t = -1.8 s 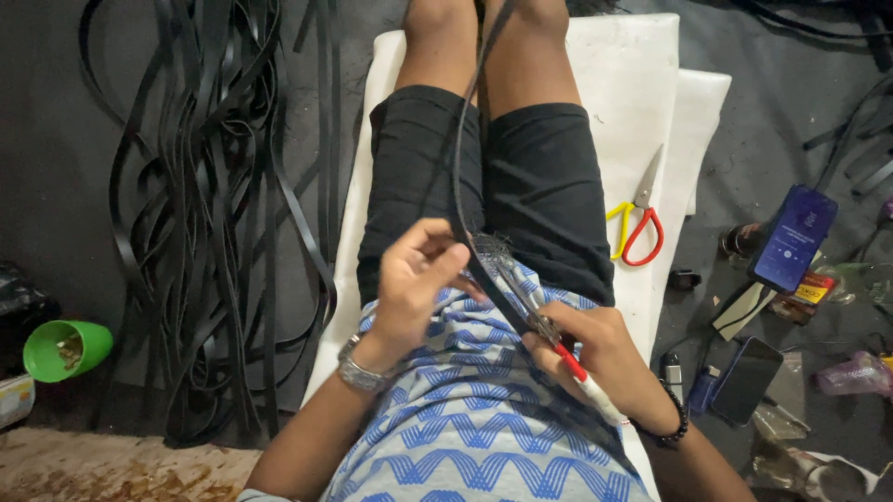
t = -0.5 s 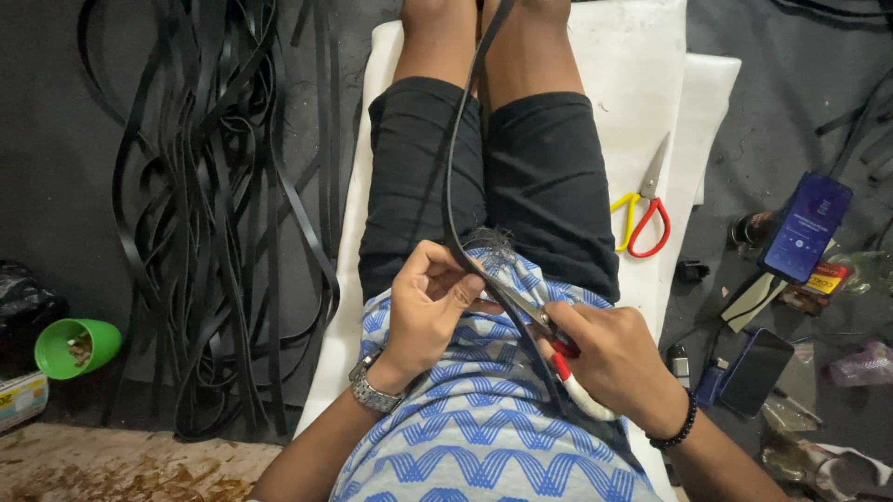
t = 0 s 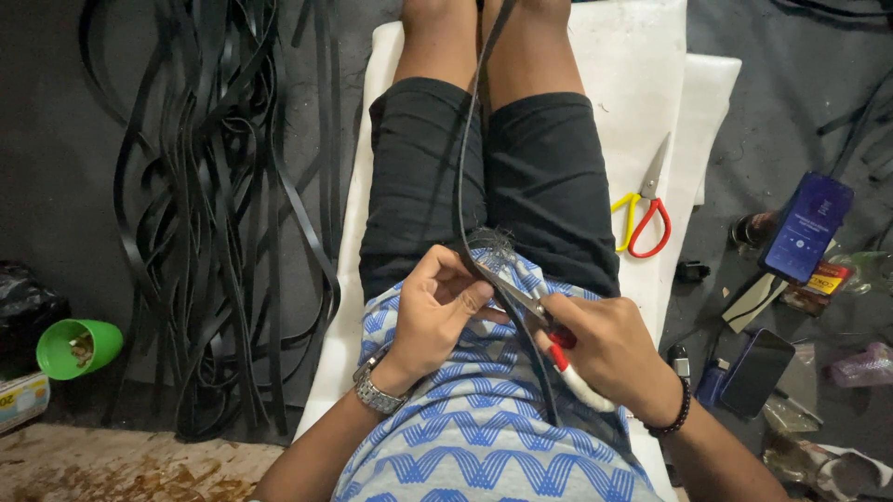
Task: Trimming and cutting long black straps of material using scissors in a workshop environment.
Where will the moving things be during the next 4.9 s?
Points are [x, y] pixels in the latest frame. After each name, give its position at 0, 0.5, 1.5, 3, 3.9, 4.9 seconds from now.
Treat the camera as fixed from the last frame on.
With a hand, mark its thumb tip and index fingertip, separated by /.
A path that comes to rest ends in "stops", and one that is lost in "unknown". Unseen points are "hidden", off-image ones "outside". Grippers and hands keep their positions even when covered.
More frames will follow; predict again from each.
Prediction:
long black strap: [465, 251] [449, 234] [442, 247] [460, 254] [461, 254] [453, 246]
scissors with red and white handles: [548, 332] [554, 327] [547, 333] [548, 335] [564, 310] [545, 329]
left hand: [487, 285]/[476, 275] [449, 247]/[451, 233] [467, 274]/[463, 261] [478, 285]/[478, 268] [477, 280]/[477, 271] [463, 270]/[467, 259]
right hand: [533, 328]/[544, 320] [529, 328]/[526, 324] [538, 334]/[536, 313] [525, 331]/[541, 316] [535, 311]/[537, 312] [527, 331]/[532, 310]

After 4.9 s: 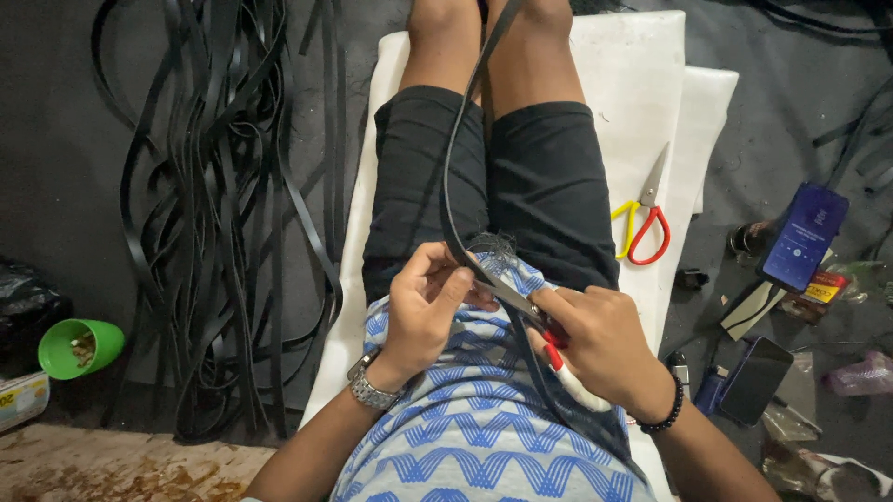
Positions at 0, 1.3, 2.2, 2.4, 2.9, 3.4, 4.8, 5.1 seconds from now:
long black strap: [456, 248] [461, 255] [485, 258] [482, 257] [408, 237] [447, 254] [435, 241] [450, 251]
scissors with red and white handles: [546, 332] [543, 330] [596, 321] [569, 332] [549, 328] [542, 332] [549, 332] [536, 328]
left hand: [466, 272]/[470, 261] [478, 281]/[482, 274] [499, 291]/[499, 279] [480, 279]/[487, 269] [416, 249]/[420, 241] [461, 278]/[466, 272] [443, 253]/[444, 244] [458, 270]/[461, 260]
right hand: [528, 333]/[533, 313] [533, 334]/[535, 323] [563, 315]/[566, 287] [535, 330]/[531, 305] [527, 332]/[529, 305] [532, 336]/[531, 321] [523, 332]/[534, 317] [527, 328]/[529, 320]

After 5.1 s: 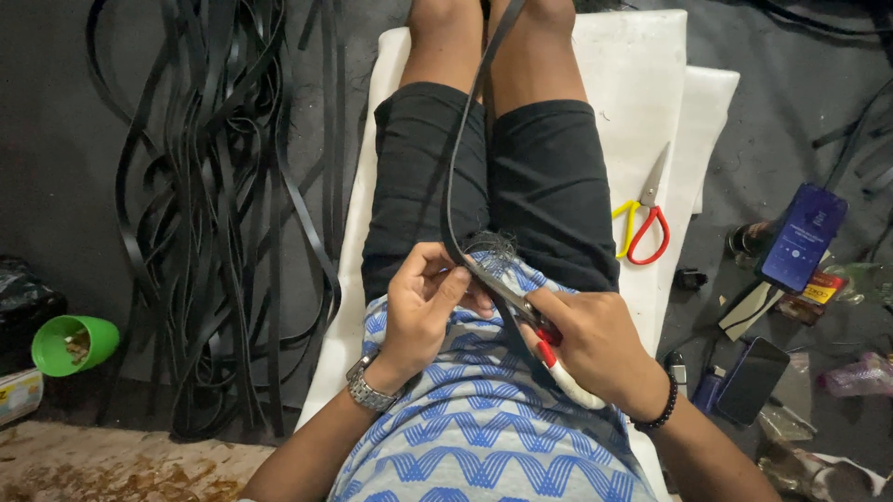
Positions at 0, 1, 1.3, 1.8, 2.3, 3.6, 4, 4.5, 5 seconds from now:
long black strap: [453, 250] [468, 254] [411, 241] [394, 261] [397, 263] [423, 250] [439, 258] [451, 259] [469, 260]
scissors with red and white handles: [539, 328] [549, 332] [568, 333] [577, 341] [587, 337] [559, 347] [547, 342] [548, 337] [557, 329]
left hand: [461, 269]/[463, 259] [466, 272]/[474, 261] [428, 257]/[427, 251] [429, 278]/[422, 267] [428, 279]/[427, 270] [447, 273]/[446, 263] [466, 286]/[462, 270] [478, 289]/[484, 284] [484, 289]/[487, 279]
right hand: [529, 328]/[531, 320] [520, 331]/[527, 336] [535, 339]/[544, 347] [543, 359]/[548, 354] [550, 346]/[556, 351] [531, 348]/[534, 326] [523, 333]/[536, 323] [539, 329]/[526, 314] [525, 327]/[523, 323]

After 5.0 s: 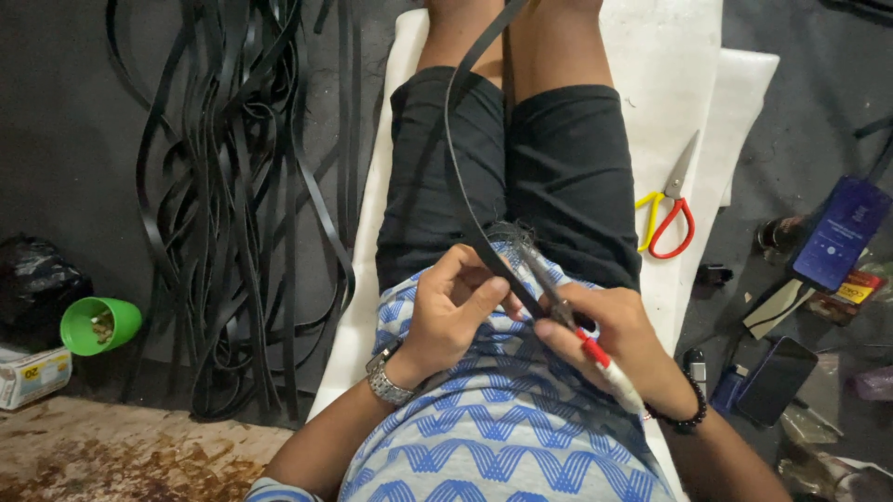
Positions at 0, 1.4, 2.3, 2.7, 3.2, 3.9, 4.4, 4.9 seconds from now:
long black strap: [484, 251] [441, 228] [460, 244] [465, 247] [471, 248] [471, 246] [462, 242] [462, 244]
scissors with red and white handles: [575, 325] [589, 364] [563, 326] [562, 326] [558, 325] [562, 340] [555, 330] [555, 325]
left hand: [500, 282]/[503, 271] [430, 221]/[438, 209] [479, 262]/[479, 254] [482, 264]/[481, 250] [498, 279]/[486, 248] [468, 252]/[468, 227] [473, 259]/[469, 244] [473, 260]/[475, 251]
right hand: [542, 322]/[539, 318] [585, 349]/[582, 350] [541, 330]/[544, 301] [549, 328]/[550, 305] [546, 322]/[544, 302] [536, 332]/[534, 327] [534, 322]/[550, 313] [550, 328]/[545, 303]

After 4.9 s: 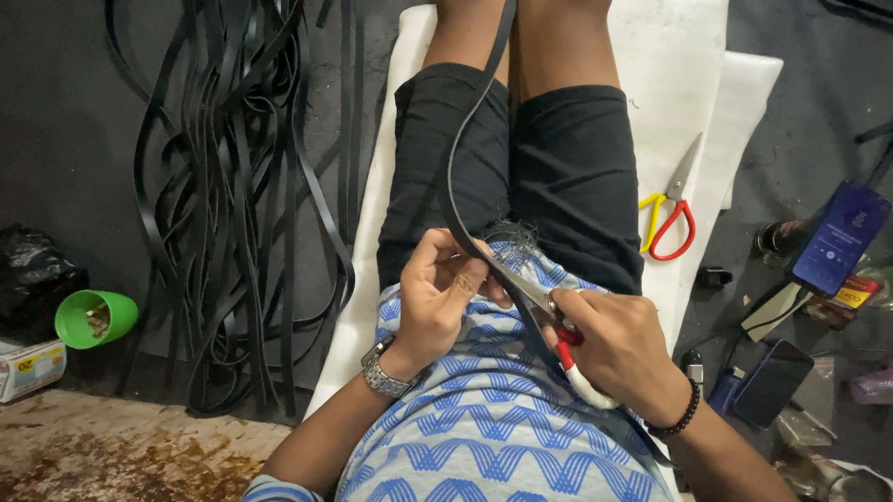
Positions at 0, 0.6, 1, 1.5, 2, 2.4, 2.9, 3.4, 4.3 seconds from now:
long black strap: [467, 244] [482, 253] [477, 251] [478, 252] [489, 261] [498, 270] [480, 258] [491, 268] [508, 283]
scissors with red and white handles: [558, 326] [566, 329] [566, 334] [557, 323] [558, 322] [579, 315] [589, 315] [549, 318] [576, 312]
left hand: [479, 261]/[481, 252] [496, 275]/[498, 266] [461, 242]/[467, 233] [486, 263]/[480, 260] [500, 279]/[496, 276] [499, 277]/[498, 274] [442, 223]/[446, 220] [475, 257]/[476, 256] [493, 274]/[493, 271]
right hand: [553, 329]/[549, 304] [541, 318]/[547, 305] [534, 327]/[536, 325] [536, 324]/[544, 296] [555, 316]/[547, 306] [550, 312]/[550, 312] [560, 312]/[565, 306] [537, 318]/[538, 298] [545, 309]/[545, 307]

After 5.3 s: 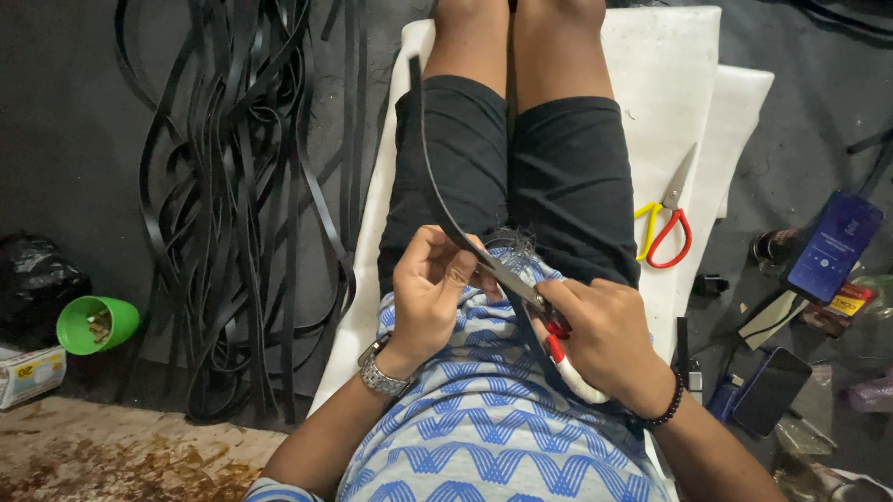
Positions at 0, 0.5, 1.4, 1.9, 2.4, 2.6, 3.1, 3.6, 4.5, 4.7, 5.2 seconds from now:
long black strap: [500, 275] [504, 279] [498, 278] [503, 284] [509, 287] [513, 292] [521, 298] [511, 299] [519, 305] [520, 306] [522, 314]
scissors with red and white handles: [548, 321] [552, 325] [568, 326] [556, 328] [557, 326] [554, 321] [574, 318] [587, 321] [552, 316] [554, 316] [560, 331]
left hand: [467, 251]/[472, 248] [493, 271]/[497, 267] [430, 229]/[439, 224] [459, 251]/[464, 245] [478, 267]/[485, 260] [494, 279]/[498, 272] [503, 281]/[505, 279] [445, 239]/[450, 241] [492, 279]/[496, 275] [497, 282]/[502, 280] [478, 259]/[477, 258]
right hand: [538, 314]/[536, 298] [538, 318]/[544, 309] [548, 330]/[553, 305] [548, 327]/[545, 307] [549, 317]/[542, 302] [544, 314]/[539, 298] [541, 315]/[537, 308] [555, 312]/[556, 295] [540, 311]/[540, 299] [542, 313]/[543, 302] [528, 322]/[529, 322]

